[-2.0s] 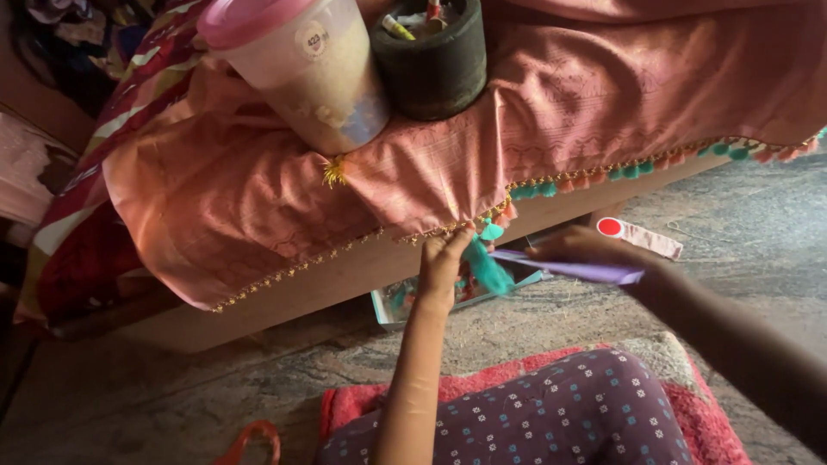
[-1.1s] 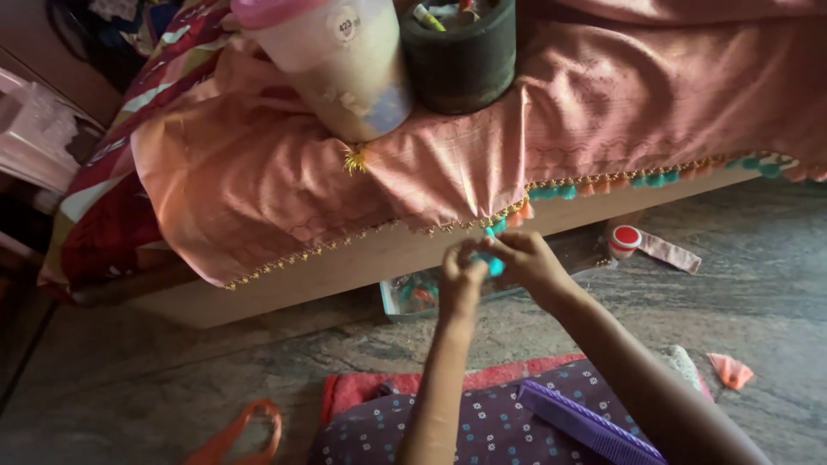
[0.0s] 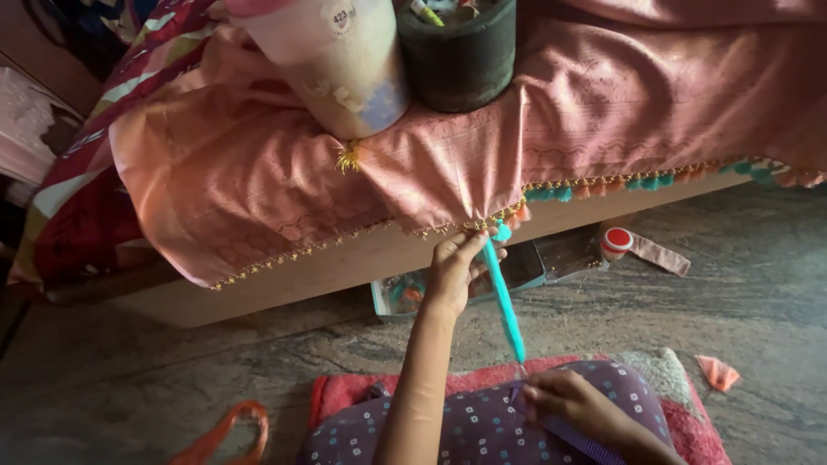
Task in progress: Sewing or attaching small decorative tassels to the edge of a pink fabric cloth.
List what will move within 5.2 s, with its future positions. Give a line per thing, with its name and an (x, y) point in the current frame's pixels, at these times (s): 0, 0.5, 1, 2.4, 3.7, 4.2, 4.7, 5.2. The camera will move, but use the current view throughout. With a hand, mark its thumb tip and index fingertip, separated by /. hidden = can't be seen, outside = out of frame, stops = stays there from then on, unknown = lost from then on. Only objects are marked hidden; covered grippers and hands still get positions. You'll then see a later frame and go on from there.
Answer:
teal thread bundle: (505, 300) (521, 303) (511, 304) (488, 275) hidden hidden (512, 253) (527, 260)
thin metal crochet hook: (525, 373) (554, 388) (533, 383) hidden hidden hidden hidden hidden
left hand: (482, 233)/(495, 232) (480, 235)/(495, 234) (485, 244)/(496, 234) (486, 230)/(496, 231) (495, 231)/(494, 234) (494, 234)/(493, 229) (506, 227)/(509, 227) (519, 229)/(523, 230)
right hand: (530, 393)/(521, 402) (559, 414)/(545, 425) (538, 409)/(535, 418) (491, 245)/(477, 250) (387, 140)/(383, 130) (463, 237)/(467, 248) unknown

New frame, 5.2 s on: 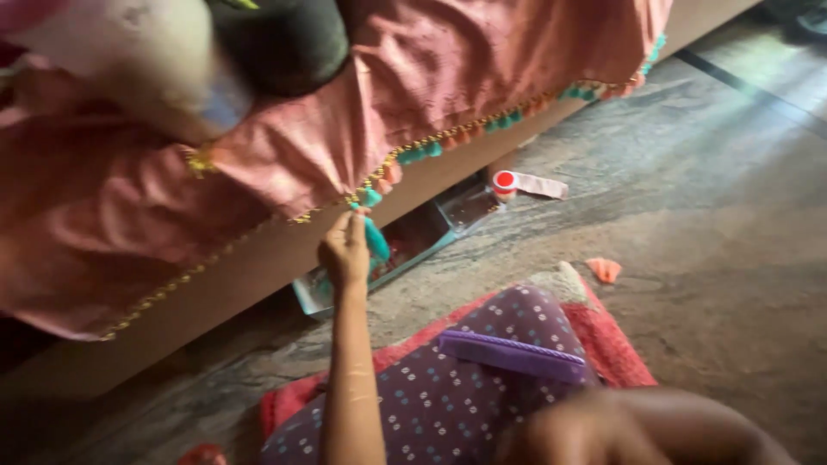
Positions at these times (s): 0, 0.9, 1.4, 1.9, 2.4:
right hand: outside outside (562, 384)/(560, 393) unknown

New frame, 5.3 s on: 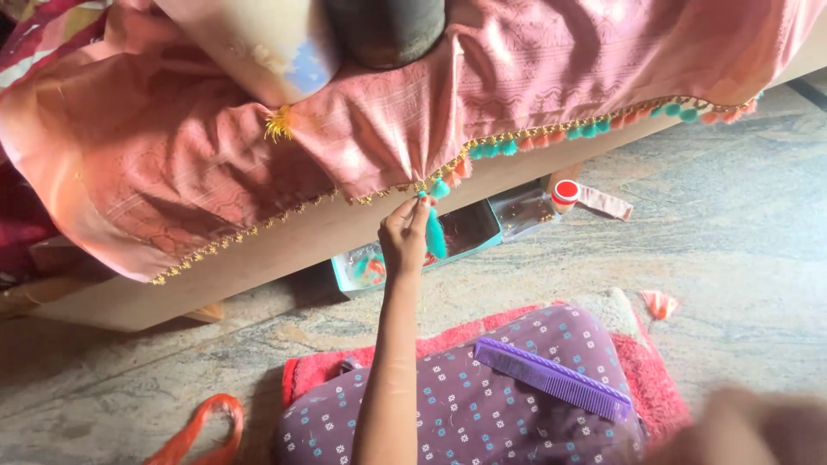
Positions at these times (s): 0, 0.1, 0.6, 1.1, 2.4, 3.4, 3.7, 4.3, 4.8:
teal thread bundle: (434, 232) (434, 232) (434, 240) hidden (415, 227) hidden hidden (420, 240) (415, 242)
left hand: (424, 200)/(431, 198) (425, 201)/(432, 198) (425, 198)/(437, 199) (422, 208)/(420, 208) (419, 206)/(421, 206) (409, 214)/(404, 212) (409, 213)/(405, 210) stops

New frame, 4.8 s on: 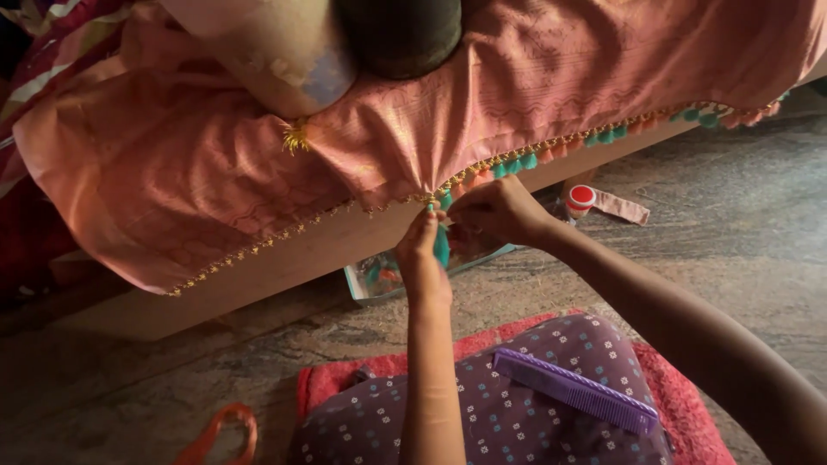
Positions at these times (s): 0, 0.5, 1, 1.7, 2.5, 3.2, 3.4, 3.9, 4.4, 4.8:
teal thread bundle: (442, 243) (453, 250) (450, 245) (444, 233) (459, 240) (453, 233) (460, 237) (455, 234) (460, 245) (456, 236)
gold thread strand: (445, 222) hidden hidden hidden hidden hidden (444, 203) hidden hidden hidden
left hand: (431, 215)/(433, 206) (435, 215)/(441, 206) (440, 217)/(437, 211) (448, 209)/(439, 210) (448, 215)/(448, 216) (438, 203)/(436, 196) (439, 196)/(437, 196) (439, 207)/(434, 203) stops
right hand: (459, 215)/(450, 208) (458, 219)/(453, 206) (448, 215)/(435, 209) (457, 211)/(461, 210) (463, 207)/(454, 207) (462, 192)/(457, 195) (457, 203)/(458, 200) (449, 207)/(447, 194) (452, 211)/(459, 207) (458, 209)/(464, 206)

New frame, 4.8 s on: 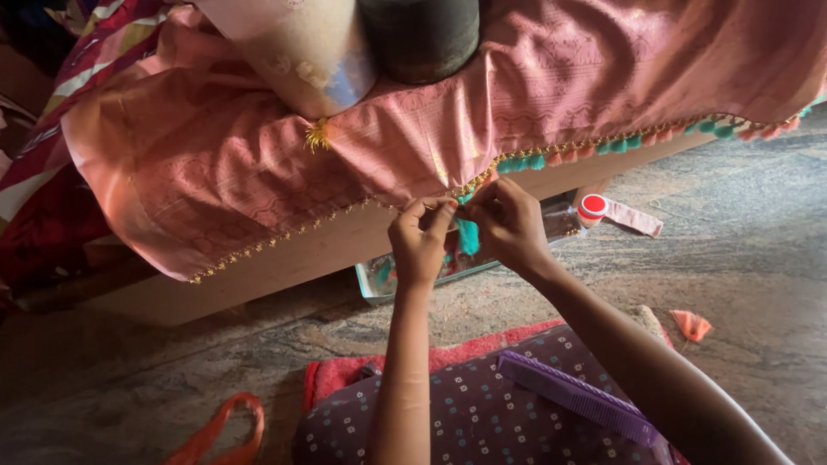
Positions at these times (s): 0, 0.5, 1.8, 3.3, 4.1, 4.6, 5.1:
black-handled scissors: hidden hidden hidden outside outside (589, 304) (570, 283)
left hand: (452, 202)/(453, 204) (451, 205)/(450, 210) (446, 203)/(444, 202) (447, 200)/(438, 182) (467, 194)/(461, 197) (457, 210)/(461, 205) (457, 215)/(458, 215)
right hand: (471, 209)/(477, 207) (473, 209)/(474, 206) (469, 203)/(469, 201) (490, 277)/(487, 262) outside (610, 337)/(617, 350) (579, 299)/(596, 316)

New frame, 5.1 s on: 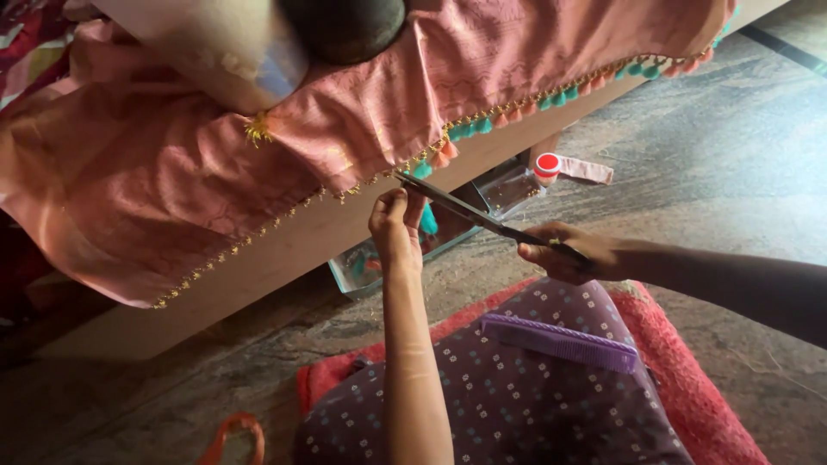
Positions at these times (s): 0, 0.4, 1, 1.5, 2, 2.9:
teal thread bundle: (428, 217) (427, 214) (421, 205) (421, 223) (422, 233) (419, 232)
black-handled scissors: (498, 227) (500, 228) (538, 210) (515, 176) (464, 177) (472, 187)
left hand: (399, 192)/(400, 192) (400, 192)/(403, 193) (407, 175)/(415, 180) (410, 199)/(423, 195) (407, 202)/(422, 198) (403, 207)/(414, 202)
right hand: (521, 247)/(541, 260) (520, 251)/(543, 262) (576, 244)/(592, 249) (575, 214)/(579, 189) (526, 214)/(515, 175) (519, 224)/(530, 194)

